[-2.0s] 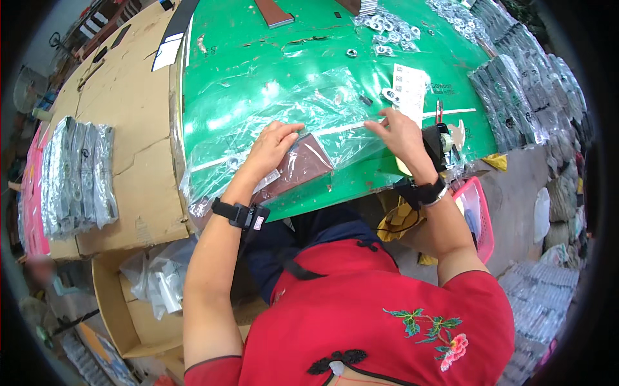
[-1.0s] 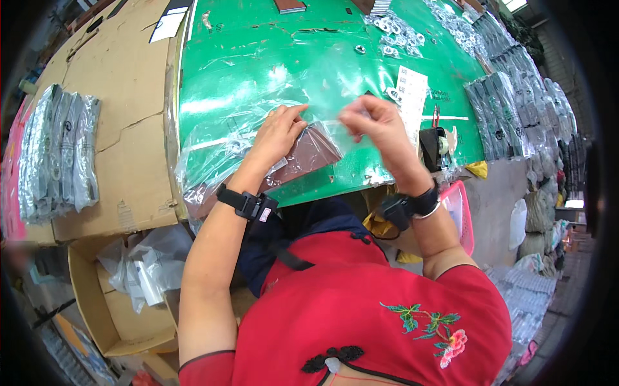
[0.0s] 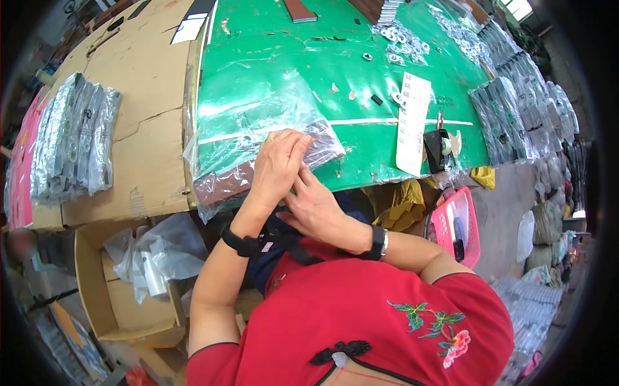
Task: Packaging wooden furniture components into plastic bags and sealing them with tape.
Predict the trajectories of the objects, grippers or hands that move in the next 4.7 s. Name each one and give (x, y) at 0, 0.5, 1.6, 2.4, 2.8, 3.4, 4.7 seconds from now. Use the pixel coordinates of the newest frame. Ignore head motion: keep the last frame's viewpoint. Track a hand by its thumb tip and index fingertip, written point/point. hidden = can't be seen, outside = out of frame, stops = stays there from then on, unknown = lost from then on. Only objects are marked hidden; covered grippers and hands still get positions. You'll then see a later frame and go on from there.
left hand: (308, 144)/(308, 143) (304, 160)/(303, 149) (300, 166)/(291, 135) (297, 166)/(288, 135) (298, 163)/(283, 143) (291, 166)/(276, 157) (311, 176)/(311, 166)
right hand: (282, 213)/(280, 181) (310, 91)/(287, 73) (285, 95)/(285, 74) (291, 103)/(309, 104) (289, 106)/(294, 107) (325, 174)/(324, 151) (326, 172)/(333, 166)

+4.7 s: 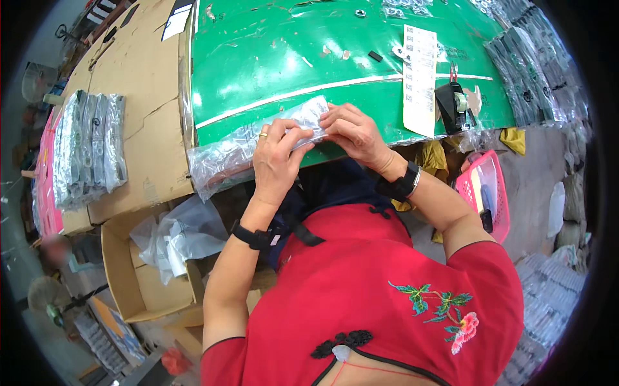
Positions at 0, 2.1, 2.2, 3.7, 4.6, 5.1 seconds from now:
brown wooden pieces in clear plastic bag: (259, 147) (269, 141) (268, 140) (282, 129) (285, 140) (288, 152)
strip of clear tape: hidden hidden hidden (467, 141) (370, 114) (357, 122)
left hand: (309, 146)/(307, 135) (308, 131)/(309, 102) (307, 136)/(309, 103) (308, 130)/(314, 92) (317, 138)/(330, 107) (334, 149)/(350, 131)
right hand: (325, 140)/(331, 133) (322, 102)/(325, 101) (323, 102)/(326, 101) (469, 147)/(469, 140) (377, 114)/(377, 113) (357, 123)/(366, 114)

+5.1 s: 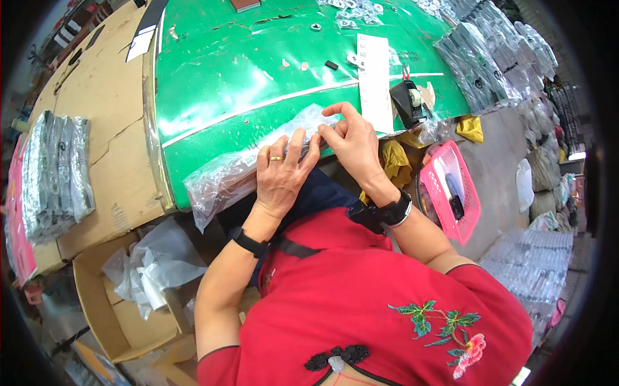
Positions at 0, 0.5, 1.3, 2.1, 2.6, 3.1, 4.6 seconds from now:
brown wooden pieces in clear plastic bag: (256, 164) (259, 160) (257, 143) (264, 106) (244, 113) (236, 134) (234, 134)
left hand: (301, 156)/(316, 136) (303, 150)/(316, 131) (288, 151)/(303, 111) (279, 128)/(299, 104) (232, 163)/(197, 116) (223, 175)/(195, 125) (225, 127)/(215, 132)
right hand: (322, 128)/(328, 119) (327, 133)/(335, 116) (320, 132)/(334, 94) (319, 145)/(316, 118) (288, 125)/(284, 100) (250, 106)/(254, 97) (257, 75)/(261, 74)

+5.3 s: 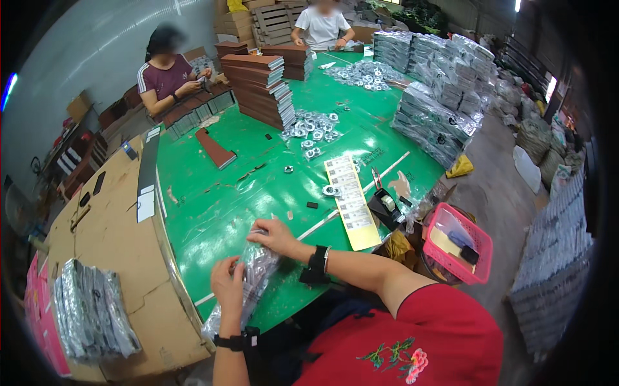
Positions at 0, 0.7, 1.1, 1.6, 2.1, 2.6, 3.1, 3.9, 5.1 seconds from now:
left hand: (241, 263)/(236, 259) (237, 256)/(237, 249) (244, 254)/(242, 251) (243, 254)/(246, 258) (244, 252)/(242, 259) (236, 319)/(201, 288) (240, 317)/(218, 303) (273, 261)/(278, 242) (273, 261)/(273, 243)
right hand: (248, 239)/(252, 232) (262, 231)/(257, 226) (272, 239)/(269, 228) (256, 232)/(261, 231) (251, 231)/(258, 229) (254, 226)/(260, 226) (276, 227)/(276, 228) (280, 231)/(281, 225) (409, 214)/(410, 206)

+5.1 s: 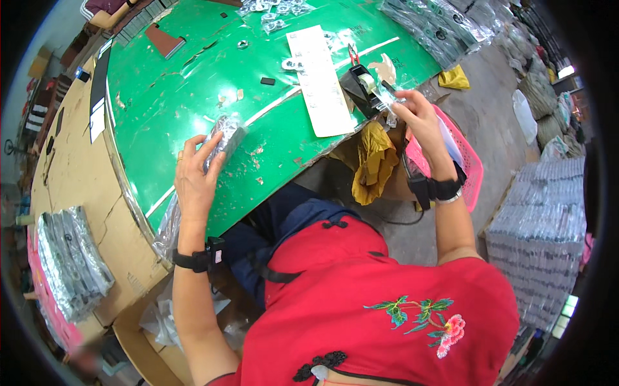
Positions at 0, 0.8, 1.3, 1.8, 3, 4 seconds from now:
brown wooden pieces in clear plastic bag: (193, 181) (199, 188) (212, 198) (213, 194) (199, 186) (199, 186)
strip of clear tape: (389, 99) (322, 132) (240, 131) (248, 130) hidden hidden
left hand: (221, 155)/(220, 134) (230, 157)/(227, 135) (241, 162)/(243, 137) (242, 160)/(244, 140) (194, 183)/(169, 163) (203, 195)/(193, 186)
right hand: (394, 107)/(395, 98) (322, 130)/(324, 129) (240, 128)/(245, 124) (249, 132)/(251, 112) (245, 144)/(216, 129) (212, 175)/(212, 166)

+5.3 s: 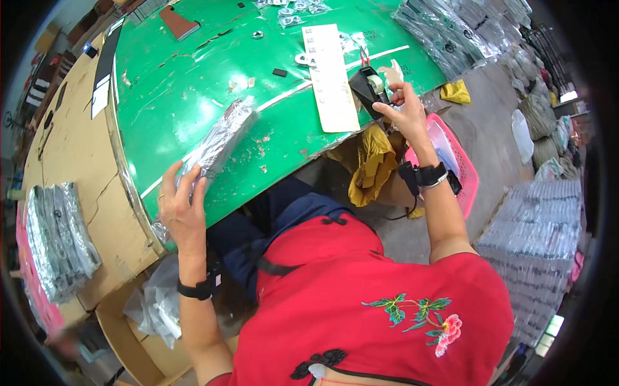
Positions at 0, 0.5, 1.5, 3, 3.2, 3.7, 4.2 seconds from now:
brown wooden pieces in clear plastic bag: (205, 162) (205, 161) (206, 170) (196, 161) (199, 159) (173, 168) (64, 226)
strip of clear tape: hidden (400, 110) (235, 149) hidden hidden hidden hidden
left hand: (202, 181)/(195, 170) (201, 180)/(194, 168) (216, 180)/(208, 166) (197, 167)/(186, 153) (192, 158)/(186, 150) (183, 206)/(148, 174) (81, 247)/(62, 240)
right hand: (378, 104)/(393, 89) (402, 114)/(403, 105) (240, 149)/(245, 148) (222, 152)/(233, 143) (220, 155)/(222, 143) outside (113, 334)/(88, 372)

